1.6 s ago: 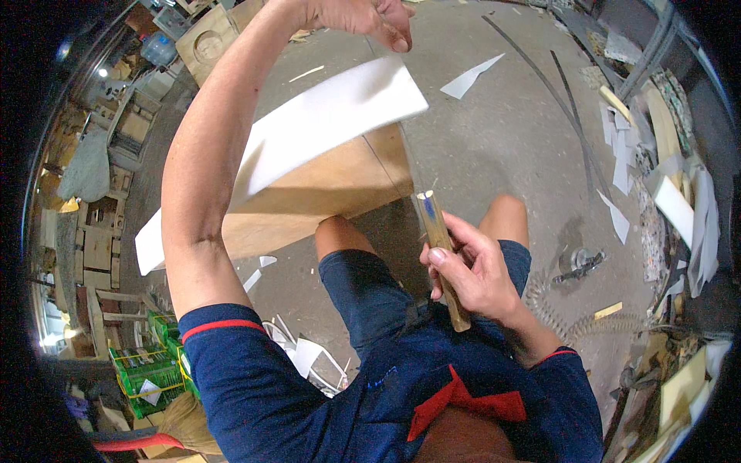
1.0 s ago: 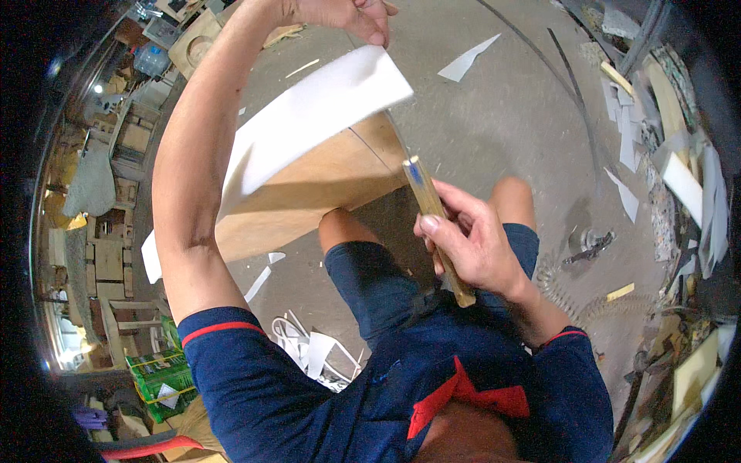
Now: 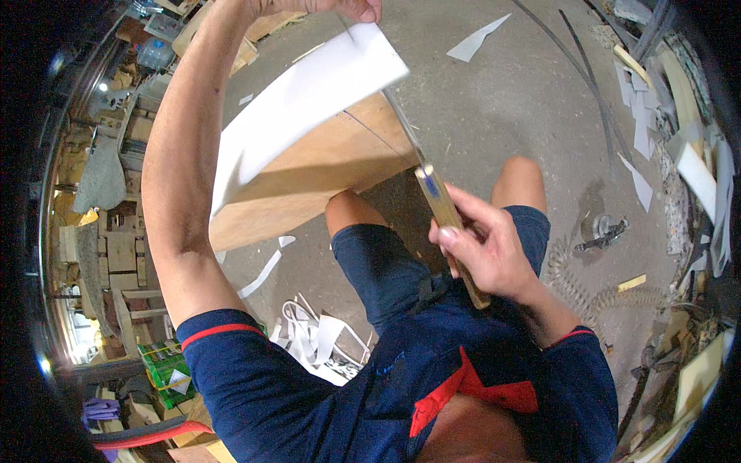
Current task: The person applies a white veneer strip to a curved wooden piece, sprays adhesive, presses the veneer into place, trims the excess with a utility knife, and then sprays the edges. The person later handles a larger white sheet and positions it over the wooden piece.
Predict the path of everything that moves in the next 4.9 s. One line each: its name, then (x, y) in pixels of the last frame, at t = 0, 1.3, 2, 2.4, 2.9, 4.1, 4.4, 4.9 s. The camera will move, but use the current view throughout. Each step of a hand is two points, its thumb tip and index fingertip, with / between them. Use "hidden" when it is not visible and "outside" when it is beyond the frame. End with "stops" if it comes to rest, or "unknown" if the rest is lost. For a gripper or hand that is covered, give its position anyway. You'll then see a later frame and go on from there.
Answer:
long knife with wooden handle: (431, 185) (539, 225) (469, 65) (486, 54) (481, 46) (449, 61) (475, 59) (407, 76)
long thin white foam strip: hidden hidden hidden hidden (302, 140) (298, 164) (301, 161) (293, 161)
right hand: (442, 231)/(431, 182) (536, 245)/(530, 207) (500, 74)/(475, 48) (513, 65)/(490, 36) (512, 55)/(488, 25) (480, 74)/(456, 37) (499, 69)/(475, 35) (442, 82)/(418, 52)

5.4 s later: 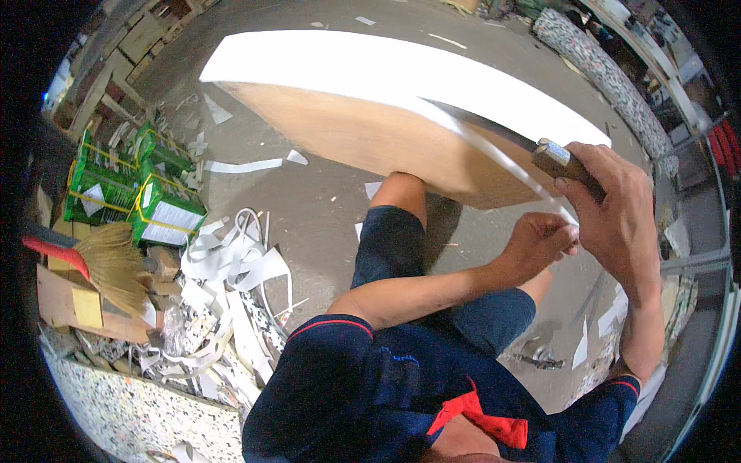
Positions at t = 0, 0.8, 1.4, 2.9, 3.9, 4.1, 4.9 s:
long knife with wooden handle: (549, 155) (402, 86) (343, 69) (536, 283) (533, 255) stops
long thin white foam strip: (492, 150) (424, 127) (402, 125) (358, 252) stops
left hand: (573, 231)/(572, 243) (571, 247)/(568, 260) (566, 266)/(565, 268) (360, 35)/outside (423, 70)/(406, 19) (435, 86)/(415, 27) (430, 112)/(448, 54)
right hand: (569, 184)/(573, 158) (421, 107)/(426, 88) (342, 84)/(355, 72) (543, 283)/(542, 294) (478, 219)/(476, 221) (485, 224)/(482, 229) (500, 241)/(498, 248)

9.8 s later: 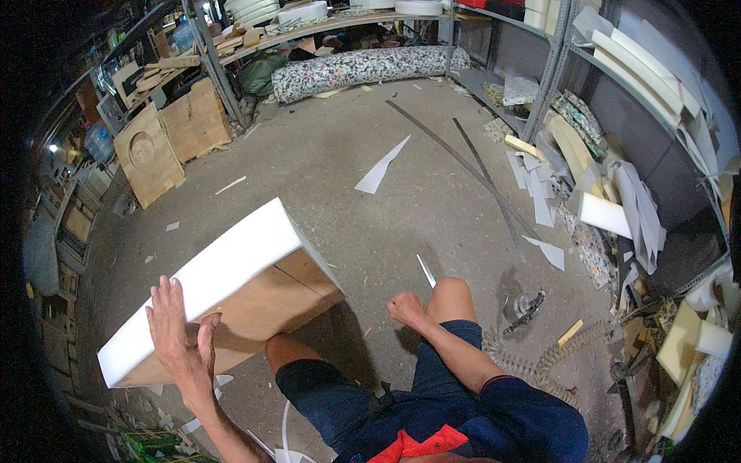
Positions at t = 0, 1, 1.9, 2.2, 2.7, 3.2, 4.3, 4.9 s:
curved wooden panel with white foam: (243, 295) (242, 297) (213, 321) (212, 323) (225, 300) (227, 297) (204, 281) (207, 262)
left hand: (209, 319)/(172, 282) (209, 321)/(171, 283) (334, 294)/(276, 211) (319, 298)/(278, 222) (142, 346)/(125, 315) (114, 391)/(113, 380) (146, 362)/(147, 360) (160, 355)/(159, 360)
right hand: (389, 306)/(396, 309) (391, 310)/(395, 307) (385, 312)/(392, 309) (383, 314)/(391, 310) (382, 312)/(391, 310) (378, 296)/(383, 298) (289, 225)/(282, 189) (293, 148)/(291, 148)

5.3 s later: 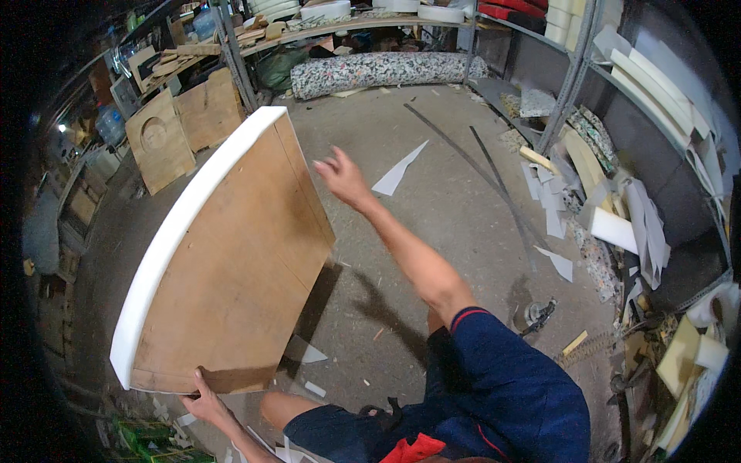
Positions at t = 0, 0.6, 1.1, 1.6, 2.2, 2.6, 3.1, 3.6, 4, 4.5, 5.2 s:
curved wooden panel with white foam: (226, 260) (232, 265) (221, 262) (230, 266) (213, 313) (224, 336) (238, 351) (246, 352) (246, 346) (234, 353) (207, 323)
long knife with wooden handle: hidden (453, 306) (453, 314) (559, 292) (554, 328) stops
small triangular white foam scrap: (307, 351) (307, 351) (307, 351) (307, 351) (307, 351) (307, 351) (304, 349) (299, 363) (305, 382) hidden hidden
left hand: (193, 369)/(180, 377) (184, 367)/(176, 378) (176, 374)/(177, 383) (173, 382)/(169, 378) (188, 372)/(176, 373) (184, 361)/(169, 361) (189, 360)/(175, 362) (186, 355)/(173, 356) (192, 356)/(178, 359) (196, 356)/(188, 363) (193, 360)/(182, 366)
right hand: (322, 167)/(335, 153) (456, 335)/(464, 331) (460, 331)/(461, 329) (539, 312)/(549, 310) (574, 296)/(578, 299) (355, 322)/(356, 317) (318, 356)/(320, 349) (311, 370)/(314, 361) (323, 389)/(319, 377) (308, 408)/(305, 403) (320, 379)/(327, 378)

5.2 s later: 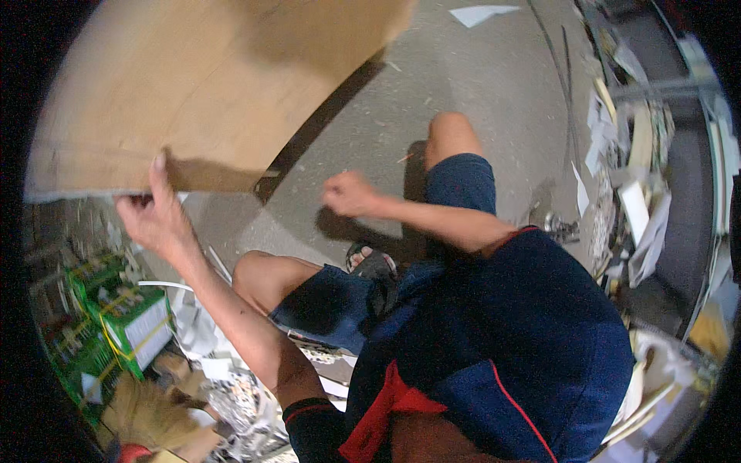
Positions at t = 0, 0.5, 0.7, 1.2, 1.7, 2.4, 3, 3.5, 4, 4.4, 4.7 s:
curved wooden panel with white foam: (197, 87) (255, 21) (251, 12) (269, 12) outside (242, 29) outside outside (219, 9) (216, 45) (218, 19)
metal spray gun with coiled hose: (560, 228) (560, 228) (560, 228) (565, 227) (596, 193) (493, 159) (99, 410) (105, 434) (84, 350) outside outside
left hand: (156, 153)/(137, 167) (133, 162)/(113, 175) (130, 165)/(115, 173) (148, 175)/(146, 196) (154, 166)/(142, 174) (181, 153)/(150, 164) (183, 154)/(149, 159) (185, 152)/(140, 165) (186, 156)/(145, 166) (175, 155)/(156, 162) (175, 156)/(153, 163)
right hand: (325, 195)/(333, 195) (523, 254)/(522, 256) (528, 255)/(526, 264) (541, 221)/(547, 225) (574, 196)/(571, 199) (503, 97)/(469, 55) (110, 328)/(130, 294) (110, 343)/(142, 287) (52, 168)/(139, 146) outside outside

